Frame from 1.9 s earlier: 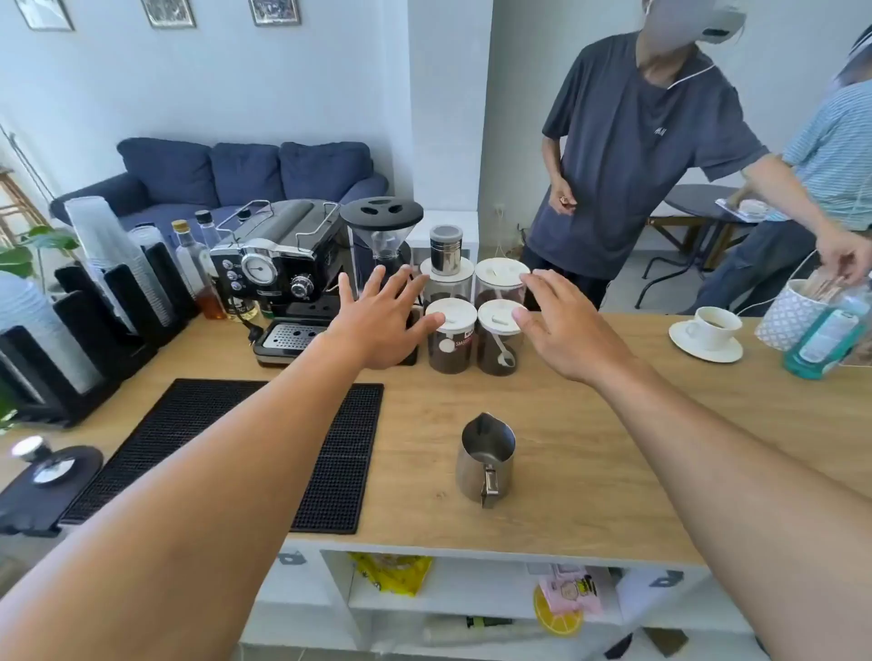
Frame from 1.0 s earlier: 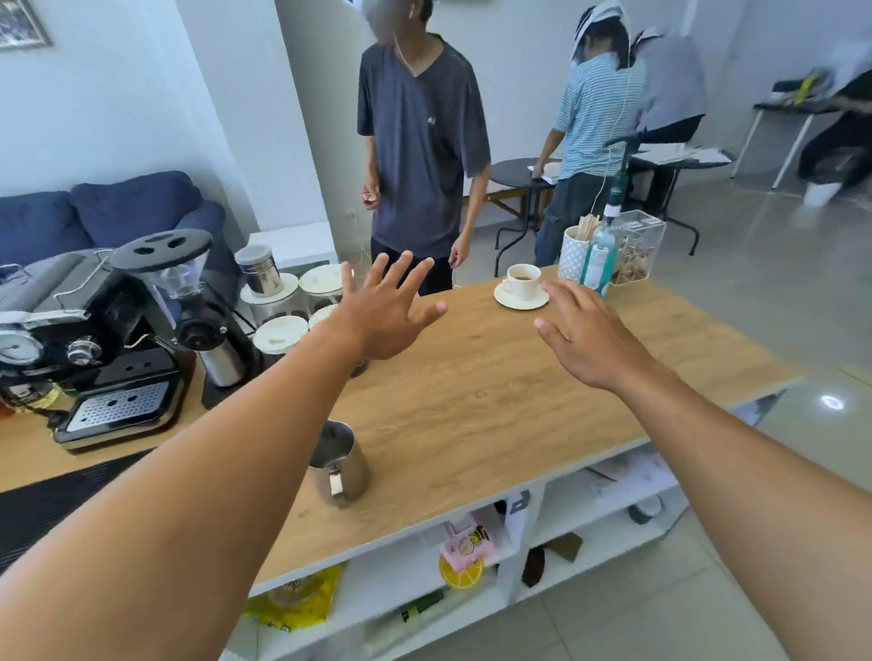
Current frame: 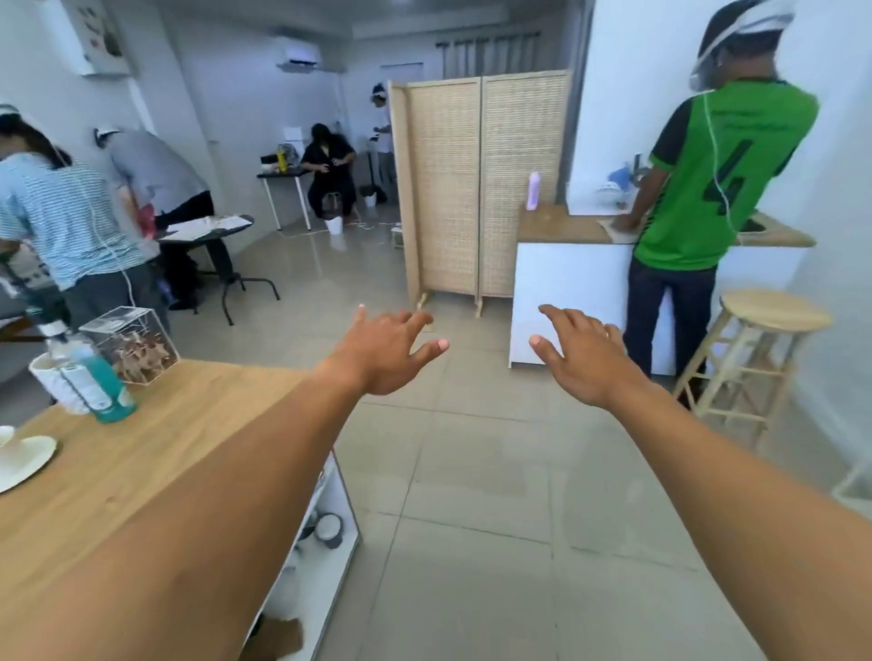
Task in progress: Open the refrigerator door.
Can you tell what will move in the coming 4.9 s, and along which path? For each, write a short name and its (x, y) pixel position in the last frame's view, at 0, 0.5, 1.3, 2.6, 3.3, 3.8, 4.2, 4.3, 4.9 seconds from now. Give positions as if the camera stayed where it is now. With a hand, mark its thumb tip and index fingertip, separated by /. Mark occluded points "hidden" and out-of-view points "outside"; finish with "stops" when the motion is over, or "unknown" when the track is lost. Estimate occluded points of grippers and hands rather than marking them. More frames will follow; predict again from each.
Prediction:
left hand: (444, 339)/(429, 322) (666, 334)/(621, 343) outside unknown
right hand: (537, 334)/(542, 307) (813, 368)/(829, 356) outside unknown

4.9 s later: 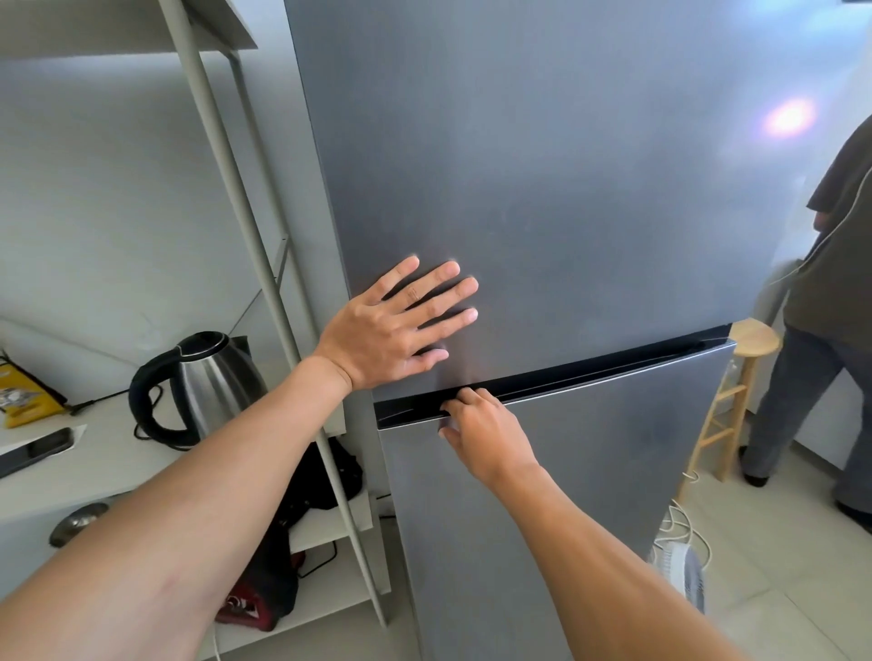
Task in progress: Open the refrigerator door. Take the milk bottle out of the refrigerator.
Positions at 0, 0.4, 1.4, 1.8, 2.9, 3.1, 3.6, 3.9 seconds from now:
grey lower refrigerator door: (552, 518) (550, 514) (557, 550) (593, 577) (752, 604) (744, 601) (749, 603) (756, 604)
left hand: (450, 335)/(476, 295) (450, 336)/(476, 294) (491, 386)/(520, 338) (590, 481)/(608, 426) outside outside outside outside
right hand: (440, 419)/(440, 400) (443, 417)/(441, 397) (574, 468)/(584, 441) (706, 540)/(711, 489) outside outside outside outside

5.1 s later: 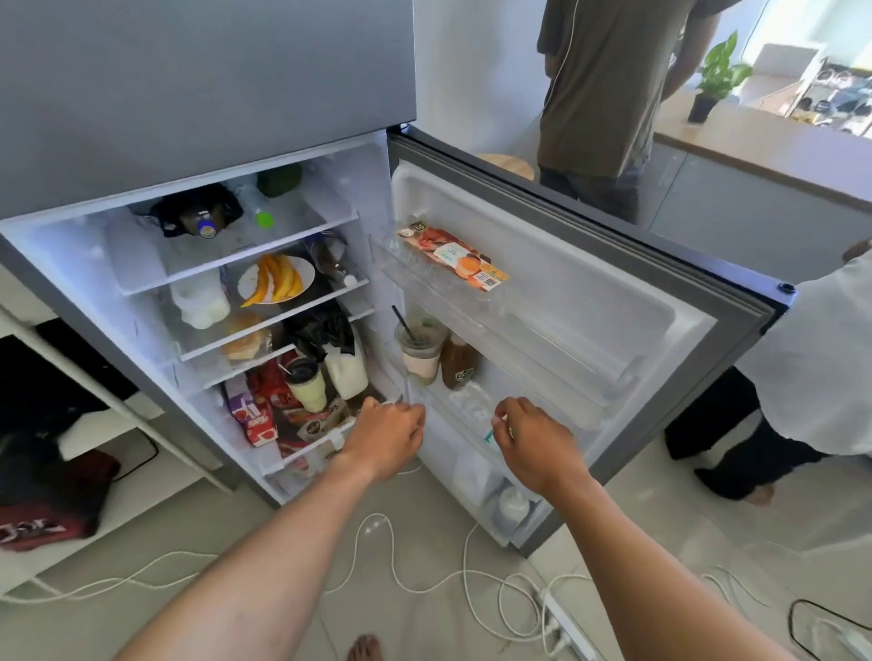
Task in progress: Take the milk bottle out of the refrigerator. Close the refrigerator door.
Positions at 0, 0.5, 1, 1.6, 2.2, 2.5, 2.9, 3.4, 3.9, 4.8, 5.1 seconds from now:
grey lower refrigerator door: (538, 348) (538, 348) (538, 348) (538, 348) (538, 348) (538, 348) (538, 348) (538, 348) (538, 348) (513, 387) (498, 403)
white plastic milk bottle: (473, 474) (473, 474) (473, 474) (483, 472) (462, 469) (443, 464) (409, 469) (352, 447) (344, 313) (423, 330) (355, 351)
white milk bottle cap: hidden hidden hidden (486, 454) (445, 446) (407, 443) (385, 432) (340, 370) (331, 176) (421, 175) (338, 200)
left hand: (418, 420)/(416, 421) (442, 454)/(443, 447) (473, 486)/(467, 477) (492, 481)/(479, 479) (457, 464)/(458, 479) (428, 456)/(439, 470) (401, 451)/(405, 470) (349, 393)/(344, 415) (341, 210)/(335, 269) (436, 200)/(417, 252) (342, 228)/(337, 273)
right hand: (495, 414)/(498, 413) (472, 430)/(476, 403) (474, 442)/(485, 405) (478, 442)/(482, 405) (470, 445)/(477, 406) (469, 445)/(477, 406) (467, 442)/(475, 406) (425, 413)/(438, 426) (461, 267)/(467, 249) (603, 318)/(637, 259) (561, 325)/(586, 292)

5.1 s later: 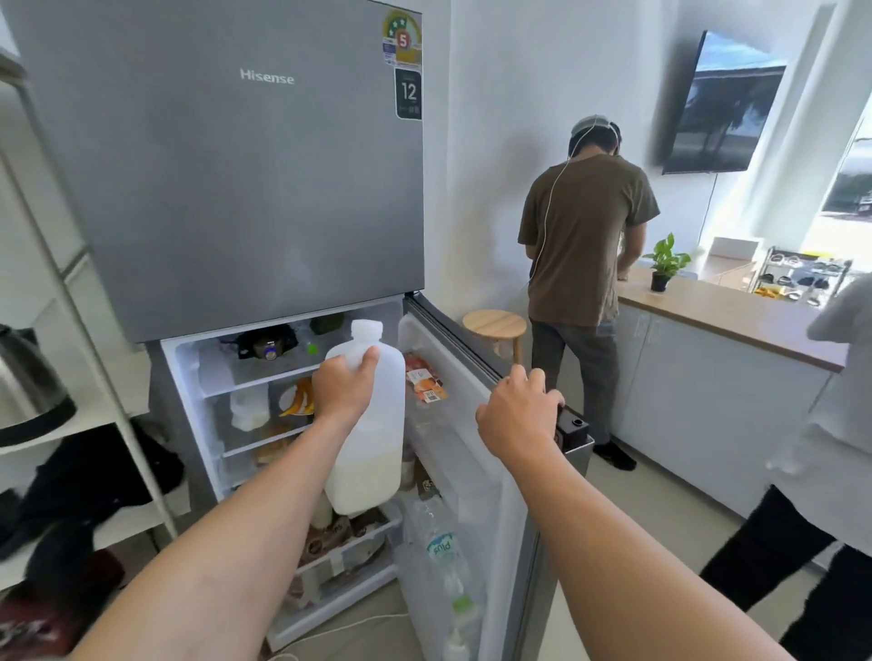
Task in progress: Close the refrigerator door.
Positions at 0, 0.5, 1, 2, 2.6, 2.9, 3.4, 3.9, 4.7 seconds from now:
grey lower refrigerator door: (477, 497) (415, 489) (362, 482) (288, 412) (255, 390) (230, 378) (193, 382) (132, 386) (132, 386)
white plastic milk bottle: (365, 420) (271, 417) (163, 432) (62, 401) (62, 394) (59, 394) (74, 398) (36, 418) outside
white milk bottle cap: (367, 330) (271, 318) (147, 330) (40, 317) (42, 316) (38, 318) (54, 326) (4, 341) outside
left hand: (367, 343)/(360, 370) (273, 336)/(270, 369) (152, 349)/(150, 382) (51, 334)/(43, 368) (51, 332)/(51, 368) (48, 333)/(44, 364) (62, 339)/(68, 371) (15, 358)/(14, 390) outside
right hand: (490, 403)/(509, 387) (398, 393)/(406, 387) (298, 384)/(309, 389) (199, 371)/(189, 324) (190, 376)/(186, 320) (190, 380)/(181, 319) (193, 383)/(183, 320) (139, 389)/(169, 345) outside

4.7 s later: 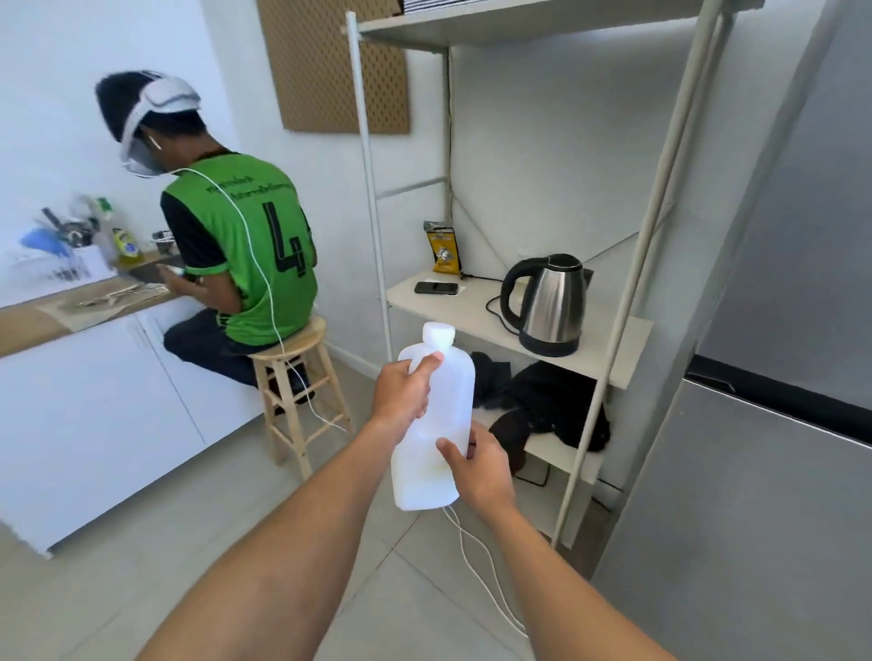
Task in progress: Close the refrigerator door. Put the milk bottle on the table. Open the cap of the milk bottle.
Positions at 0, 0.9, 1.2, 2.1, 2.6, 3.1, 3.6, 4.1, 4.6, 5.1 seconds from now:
white plastic milk bottle: (432, 420) outside outside hidden hidden hidden hidden hidden hidden hidden
white milk bottle cap: (439, 333) (15, 603) outside hidden hidden hidden hidden hidden hidden hidden
left hand: (437, 355)/(427, 385) outside outside unknown
right hand: (442, 439)/(454, 426) outside outside unknown

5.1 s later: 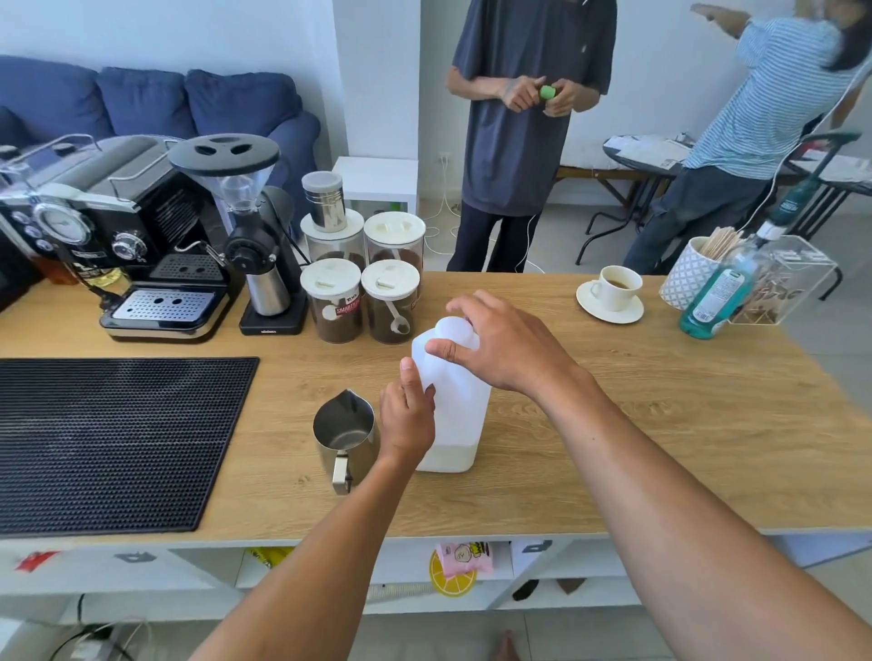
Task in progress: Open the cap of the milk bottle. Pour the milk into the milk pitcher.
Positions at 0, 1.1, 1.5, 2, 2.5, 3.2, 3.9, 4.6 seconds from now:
white plastic milk bottle: (451, 399) (451, 400) (449, 400) (449, 402) (450, 400) (445, 395) (435, 415) (449, 444)
white milk bottle cap: (454, 328) (535, 361) (516, 476) (507, 479) stops
left hand: (407, 359)/(422, 402) (406, 362)/(426, 404) (404, 367)/(428, 412) (404, 366)/(431, 414) (321, 398)/(332, 408) (337, 453)/(346, 488) (329, 443)/(325, 483) (337, 445)/(328, 488)
right hand: (432, 337)/(447, 298) (516, 361)/(524, 347) (508, 477)/(518, 479) (503, 480)/(507, 478) (436, 430)/(444, 413) (452, 367)/(437, 390) (408, 355)/(434, 387) (401, 399)/(440, 419)

